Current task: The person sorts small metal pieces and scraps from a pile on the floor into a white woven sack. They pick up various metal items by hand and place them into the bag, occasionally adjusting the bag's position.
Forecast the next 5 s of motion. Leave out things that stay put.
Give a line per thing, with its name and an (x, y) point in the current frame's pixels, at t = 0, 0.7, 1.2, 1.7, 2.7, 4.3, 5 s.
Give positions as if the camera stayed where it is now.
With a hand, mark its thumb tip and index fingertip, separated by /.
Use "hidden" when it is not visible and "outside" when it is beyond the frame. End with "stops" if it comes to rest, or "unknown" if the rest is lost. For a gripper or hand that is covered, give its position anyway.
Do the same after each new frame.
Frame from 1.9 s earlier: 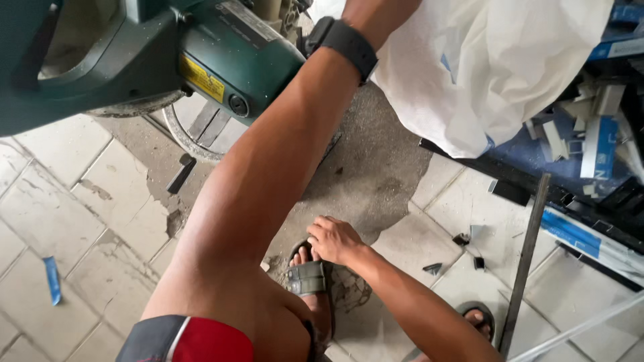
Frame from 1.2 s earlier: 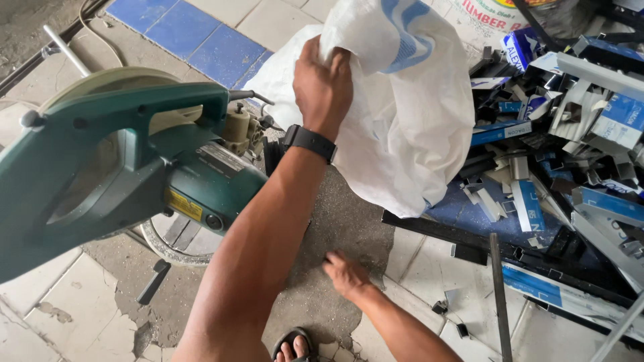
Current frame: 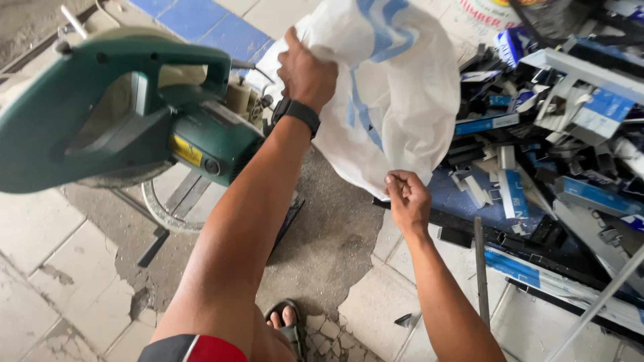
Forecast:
white woven sack with blue stripes: (377, 96) (373, 102) (349, 111) (234, 177) (234, 177) (379, 114) (389, 112)
left hand: (324, 59)/(293, 29) (320, 63)/(288, 32) (315, 85)/(298, 39) (272, 103)/(234, 52) outside (323, 73)/(326, 68) (313, 73)/(330, 31)
right hand: (389, 179)/(389, 176) (384, 190)/(383, 187) (315, 239)/(316, 234) (262, 284)/(258, 278) (237, 301)/(226, 292) (298, 170)/(298, 160) (363, 237)/(379, 222)

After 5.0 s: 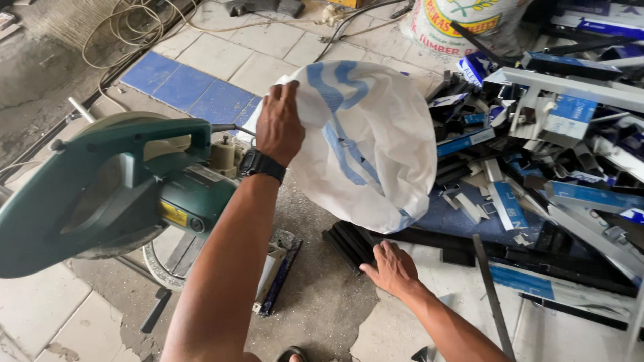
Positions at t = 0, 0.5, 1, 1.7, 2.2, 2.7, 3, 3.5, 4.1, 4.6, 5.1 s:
white woven sack with blue stripes: (357, 146) (355, 150) (352, 154) (346, 150) (358, 158) (357, 167) (356, 171) (356, 170) (356, 146) (356, 155) (357, 155)
wide black ribbed metal profile: (352, 244) (351, 253) (349, 291) (357, 159) (341, 162) stops
handful of small dark metal scraps: hidden hidden hidden (441, 320) (441, 320) (441, 320) (445, 310) (439, 322) (429, 324) (427, 312) (427, 304)
left hand: (284, 122)/(292, 86) (299, 125)/(272, 103) (298, 126)/(275, 110) (302, 124)/(281, 112) (310, 124)/(288, 115) unknown
right hand: (362, 268)/(376, 250) (362, 276)/(381, 246) (377, 287)/(375, 278) (387, 171)/(396, 158) (439, 241)/(438, 236) (458, 332)/(474, 299) (426, 317)/(457, 291) (427, 331)/(426, 307) (419, 325)/(421, 300) (421, 317)/(424, 303) (424, 311)/(427, 299)

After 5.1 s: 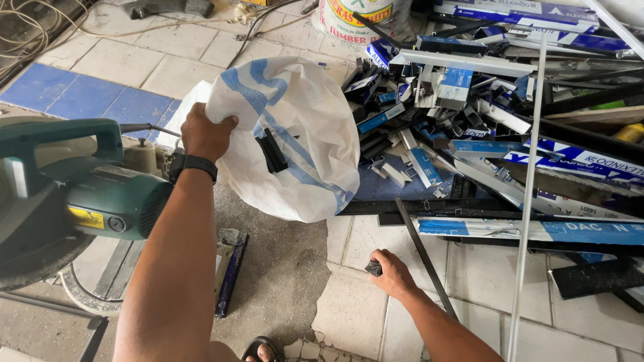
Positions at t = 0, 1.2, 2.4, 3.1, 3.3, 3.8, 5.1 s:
handful of small dark metal scraps: (373, 267) (311, 115) (289, 136) stops
short silver metal channel: (394, 174) (394, 174) (394, 174) (385, 185) (386, 188) (374, 160) (280, 148)
right hand: (372, 275)/(373, 263) (313, 118)/(317, 96) (400, 188)/(407, 175) (390, 193)/(396, 184) (390, 197)/(396, 187) (375, 170)/(385, 163) (365, 151)/(365, 148)

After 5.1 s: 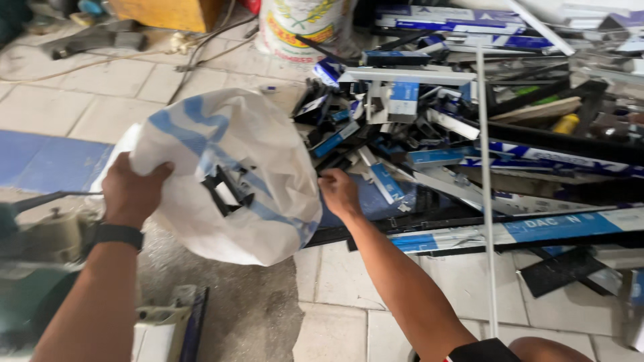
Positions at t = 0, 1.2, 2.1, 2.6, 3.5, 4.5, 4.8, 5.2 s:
short metal profile with blue film: (385, 183) (359, 176) (244, 177) (244, 177) hidden hidden hidden hidden
small flat black metal piece: (358, 243) (358, 243) (358, 243) (358, 243) hidden (316, 272) (285, 214) (261, 191)
left hand: (170, 166)/(141, 163) (198, 157)/(190, 135) (222, 177)/(224, 166) (234, 172)/(240, 161) (218, 175)/(222, 162) (214, 176)/(221, 166) (215, 181)/(220, 172) (213, 183)/(219, 170)
right hand: (320, 180)/(321, 175) (368, 184)/(376, 180) (317, 190)/(322, 186) (386, 212)/(386, 208) (283, 184)/(284, 170) (308, 273)/(306, 259) (282, 211)/(290, 203) (326, 202)/(333, 194)

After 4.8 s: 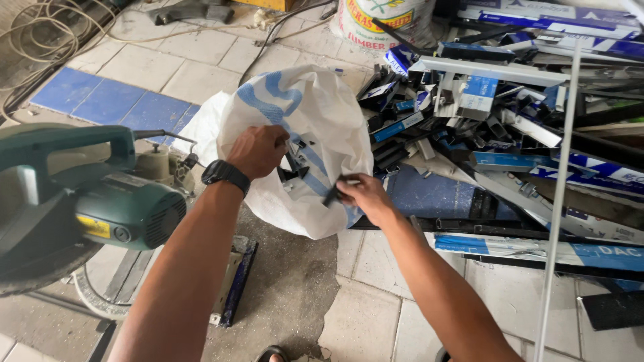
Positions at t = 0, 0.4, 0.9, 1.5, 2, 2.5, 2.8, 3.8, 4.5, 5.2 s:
small flat black metal piece: (335, 191) (318, 165) stops
long blue and white metal strip: (548, 250) (548, 250) (548, 250) (548, 250) (631, 255) (642, 280) (604, 275) stops
long black metal bar: (458, 225) (458, 225) (458, 225) (458, 225) (458, 225) (464, 257) (467, 251) (443, 266) stops
left hand: (282, 146)/(287, 139) (280, 147)/(286, 136) (287, 148)/(292, 139) (290, 149)/(294, 140) (284, 152)/(288, 143) (297, 153)/(302, 144) (295, 152)/(300, 143) (290, 154)/(295, 147) (288, 155)/(291, 146) (281, 154)/(287, 144)
right hand: (336, 185)/(343, 180) (377, 186)/(385, 180) (433, 222)/(446, 212) (365, 172)/(373, 167) (418, 205)/(428, 193) (433, 233)/(454, 232) (434, 237)/(461, 235) (458, 234)/(469, 238) (468, 224)/(471, 220) (461, 226)/(467, 212)

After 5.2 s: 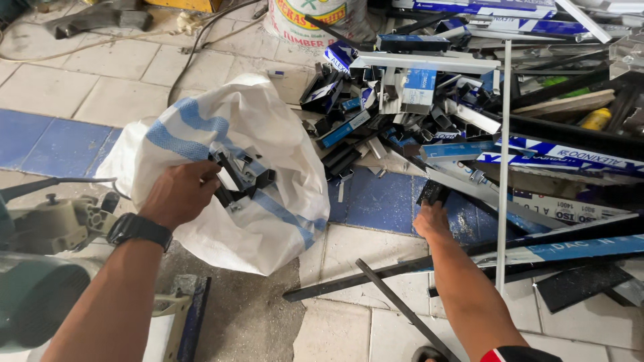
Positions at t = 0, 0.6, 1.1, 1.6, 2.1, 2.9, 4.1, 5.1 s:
white woven sack with blue stripes: (226, 173) (221, 175) (218, 181) (212, 179) (218, 177) (199, 158) (173, 139) (163, 133)
short black metal channel: (434, 193) (376, 208) (367, 193) (235, 186) hidden hidden hidden hidden
left hand: (211, 180)/(217, 167) (217, 170)/(219, 157) (194, 165)/(198, 154) (203, 169)/(206, 158) (247, 152)/(252, 141) (166, 174)/(103, 156) (96, 128)/(90, 138) (121, 139)/(50, 141)
right hand: (419, 218)/(423, 203) (383, 210)/(390, 203) (368, 203)/(371, 203) (259, 183)/(269, 156) (338, 142)/(339, 142) (266, 161)/(271, 143) (235, 166)/(246, 148) (221, 215)/(231, 205)

